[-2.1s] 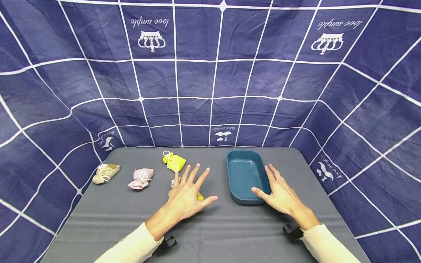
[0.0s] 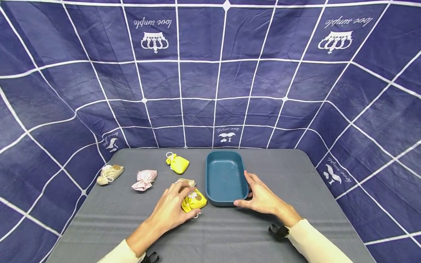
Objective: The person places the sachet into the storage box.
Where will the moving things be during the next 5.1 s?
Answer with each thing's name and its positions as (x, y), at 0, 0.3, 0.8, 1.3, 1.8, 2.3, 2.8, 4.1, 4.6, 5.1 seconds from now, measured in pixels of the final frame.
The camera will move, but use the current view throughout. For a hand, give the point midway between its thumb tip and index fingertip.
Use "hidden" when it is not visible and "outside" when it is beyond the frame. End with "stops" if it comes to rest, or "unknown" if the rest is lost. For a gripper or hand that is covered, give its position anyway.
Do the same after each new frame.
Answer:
yellow sachet: (195, 200) (195, 200) (198, 201) (199, 197) (194, 191) (190, 179) (201, 163) (233, 158) (233, 162) (232, 163)
left hand: (194, 203) (193, 205) (192, 204) (194, 202) (194, 194) (191, 180) (201, 164) (230, 155) (230, 158) (220, 162)

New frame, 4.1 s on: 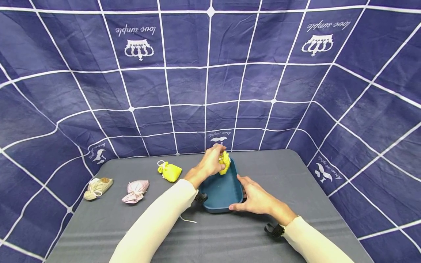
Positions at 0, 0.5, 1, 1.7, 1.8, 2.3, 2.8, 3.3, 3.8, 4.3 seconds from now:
beige sachet: (178, 195) (178, 195) (178, 195) (178, 195) (178, 195) (178, 195) (180, 195) (182, 193) (184, 191) (185, 186)
left hand: (223, 159) (222, 163) (212, 167) (192, 180) (190, 182) (181, 191) (180, 196) (181, 195) (181, 192) (182, 188)

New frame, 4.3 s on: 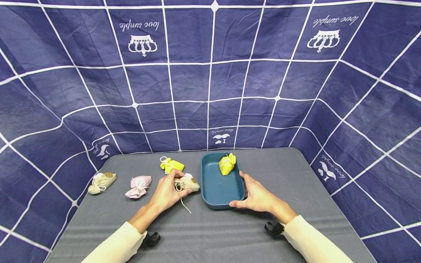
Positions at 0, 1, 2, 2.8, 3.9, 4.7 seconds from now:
beige sachet: (187, 183) (190, 167) (207, 155) (212, 156) (214, 164) (213, 165)
left hand: (184, 185) (188, 168) (206, 155) (210, 154) (211, 158) (191, 160)

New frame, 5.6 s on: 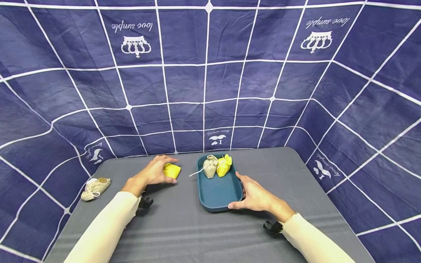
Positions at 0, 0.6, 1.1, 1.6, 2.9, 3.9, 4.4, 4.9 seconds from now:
yellow sachet: (172, 171) (171, 172) (171, 173) (173, 173) (175, 169) (190, 166) (203, 169) (207, 171)
left hand: (173, 173) (168, 174) (168, 175) (170, 175) (173, 170) (189, 167) (201, 171) (206, 173)

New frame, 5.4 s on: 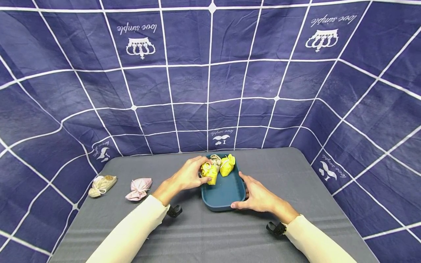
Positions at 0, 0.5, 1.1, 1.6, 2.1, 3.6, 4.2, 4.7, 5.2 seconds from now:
yellow sachet: (210, 173) (206, 185) stops
pink sachet: (139, 188) (139, 188) (139, 188) (139, 188) (139, 188) (142, 184) (149, 181) (161, 175) (171, 171)
left hand: (208, 174) (203, 176) (189, 175) (170, 175) (153, 180) (147, 183) (148, 181) (159, 173) (173, 168)

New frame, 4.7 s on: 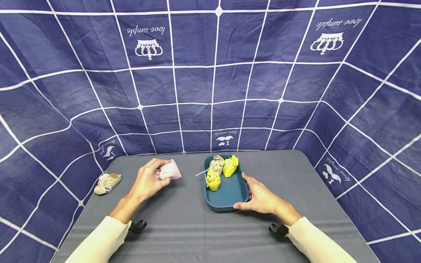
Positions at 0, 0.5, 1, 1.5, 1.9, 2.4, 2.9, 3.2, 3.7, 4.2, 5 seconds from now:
pink sachet: (169, 170) (181, 165) (195, 163) (209, 163) (218, 165) (226, 168) (230, 171) (231, 172) (234, 176) (235, 181) (234, 181)
left hand: (164, 172) (177, 167) (191, 164) (207, 165) (218, 166) (225, 169) (229, 171) (230, 173) (232, 175) (233, 174) (218, 169)

